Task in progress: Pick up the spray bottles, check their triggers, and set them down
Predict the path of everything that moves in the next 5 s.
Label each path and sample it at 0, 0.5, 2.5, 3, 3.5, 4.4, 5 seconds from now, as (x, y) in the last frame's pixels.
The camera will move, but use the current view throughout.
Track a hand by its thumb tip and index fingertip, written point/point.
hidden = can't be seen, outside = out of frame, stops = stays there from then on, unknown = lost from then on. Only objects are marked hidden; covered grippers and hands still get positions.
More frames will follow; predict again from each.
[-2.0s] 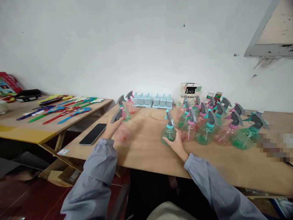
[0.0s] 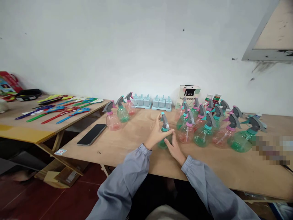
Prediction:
green spray bottle: (164, 135) (161, 139) (156, 136) (144, 134) (100, 131) (101, 128) (101, 128)
pink spray bottle: (187, 131) (189, 130) (179, 134) (179, 134) (179, 133) (179, 133) (164, 135)
left hand: (172, 130)/(162, 114) (161, 125)/(162, 120) (158, 122)/(163, 115) (149, 122)/(152, 118) (105, 118)/(101, 120) (99, 114)/(76, 112) (173, 127)/(167, 117)
right hand: (166, 138)/(170, 129) (186, 131)/(195, 124) (175, 134)/(184, 126) (176, 134)/(184, 127) (175, 135)/(183, 127) (175, 135)/(183, 127) (168, 141)/(168, 130)

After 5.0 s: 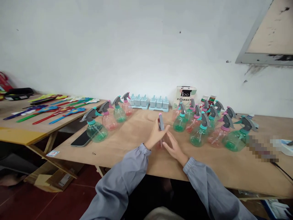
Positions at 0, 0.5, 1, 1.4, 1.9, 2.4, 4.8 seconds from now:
pink spray bottle: (161, 136) (162, 133) (164, 131) (165, 133) (164, 133) (163, 132) (139, 103)
green spray bottle: (180, 121) (183, 118) (181, 123) (181, 126) (180, 125) (179, 125) (174, 126)
left hand: (169, 127)/(163, 117) (170, 122)/(167, 118) (164, 116)/(164, 117) (164, 117)/(162, 122) (163, 118)/(162, 120) (162, 118)/(162, 123) (145, 107)/(139, 105)
right hand: (165, 141)/(164, 130) (177, 121)/(187, 114) (175, 127)/(182, 119) (175, 131)/(183, 122) (175, 130)/(182, 122) (174, 130)/(182, 122) (170, 134)/(181, 126)

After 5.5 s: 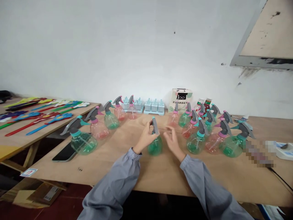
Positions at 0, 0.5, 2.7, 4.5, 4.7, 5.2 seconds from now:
green spray bottle: (155, 142) (147, 142) (147, 141) (125, 117) stops
pink spray bottle: (174, 116) (174, 116) (172, 135) (172, 135) (170, 136) (156, 140)
left hand: (158, 132)/(155, 121) (150, 130)/(151, 122) (141, 127)/(141, 125) (127, 116)/(118, 111) (137, 122)/(131, 116) (162, 129)/(157, 120)
right hand: (164, 133)/(167, 127) (169, 117)/(175, 113) (169, 139)/(175, 130) (167, 141)/(173, 132) (167, 142)/(171, 132) (182, 144)/(184, 133)

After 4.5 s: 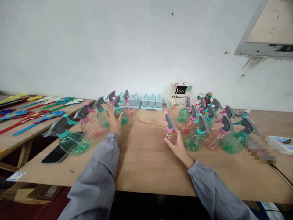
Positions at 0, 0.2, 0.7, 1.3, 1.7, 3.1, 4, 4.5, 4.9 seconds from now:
pink spray bottle: (170, 133) (168, 135) (153, 140) (148, 149) (150, 149) (145, 150) (117, 131) (108, 124) (106, 128)
green spray bottle: (196, 137) (196, 137) (196, 137) (177, 139) (170, 139) (171, 139) (170, 139) stops
left hand: (122, 113)/(112, 107) (132, 120)/(125, 112) (160, 126)/(154, 116) (156, 127)/(155, 123) (151, 125)/(151, 125) (142, 122)/(146, 128) unknown
right hand: (166, 139)/(172, 129) (166, 140)/(169, 129) (181, 143)/(184, 131) (178, 134)/(181, 128) (168, 136)/(174, 127) (166, 140)/(177, 130) (166, 141)/(175, 131) (166, 141)/(175, 131) (164, 143)/(171, 133)

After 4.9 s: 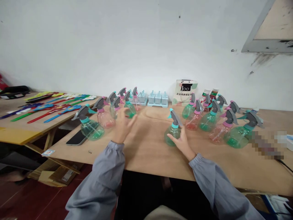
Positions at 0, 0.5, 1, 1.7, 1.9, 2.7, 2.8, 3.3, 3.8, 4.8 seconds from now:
green spray bottle: (173, 132) (160, 133) (154, 133) (157, 138) (157, 139) (157, 135) (157, 134) (145, 130) (108, 126) (110, 125)
pink spray bottle: (194, 119) (194, 119) (191, 119) (179, 133) (179, 133) (179, 133) (179, 133) (180, 133) (179, 133) (167, 129)
left hand: (136, 115)/(129, 108) (166, 120)/(161, 112) (154, 113)/(153, 112) (161, 120)/(161, 119) (159, 117)/(158, 121) (153, 115)/(153, 118) (156, 116)/(155, 118) (150, 116)/(145, 121) (109, 110)/(104, 114) (179, 125)/(167, 109)
right hand: (168, 133)/(176, 126) (187, 123)/(194, 114) (190, 116)/(193, 111) (178, 129)/(181, 124) (178, 128)/(181, 124) (179, 129)/(181, 124) (179, 129)/(182, 124) (179, 128)/(181, 125) (179, 128)/(181, 125) (165, 130)/(166, 122)

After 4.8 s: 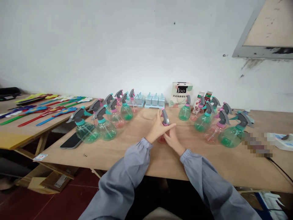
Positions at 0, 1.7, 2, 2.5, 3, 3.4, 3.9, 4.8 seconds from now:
pink spray bottle: (163, 130) (157, 133) (157, 135) (157, 136) (152, 130) (149, 126) (144, 117) (143, 102)
green spray bottle with pink collar: (185, 111) (179, 129) (178, 129) (178, 129) (179, 129) (178, 129) (178, 129) (175, 129)
left hand: (175, 126)/(164, 111) (153, 119)/(155, 116) stops
right hand: (162, 131)/(163, 123) (177, 123)/(179, 122) (177, 123)/(179, 121) (177, 123)/(179, 122) (177, 123)/(179, 122) (177, 123)/(179, 121) (177, 122)/(179, 122) (176, 124)/(176, 123)

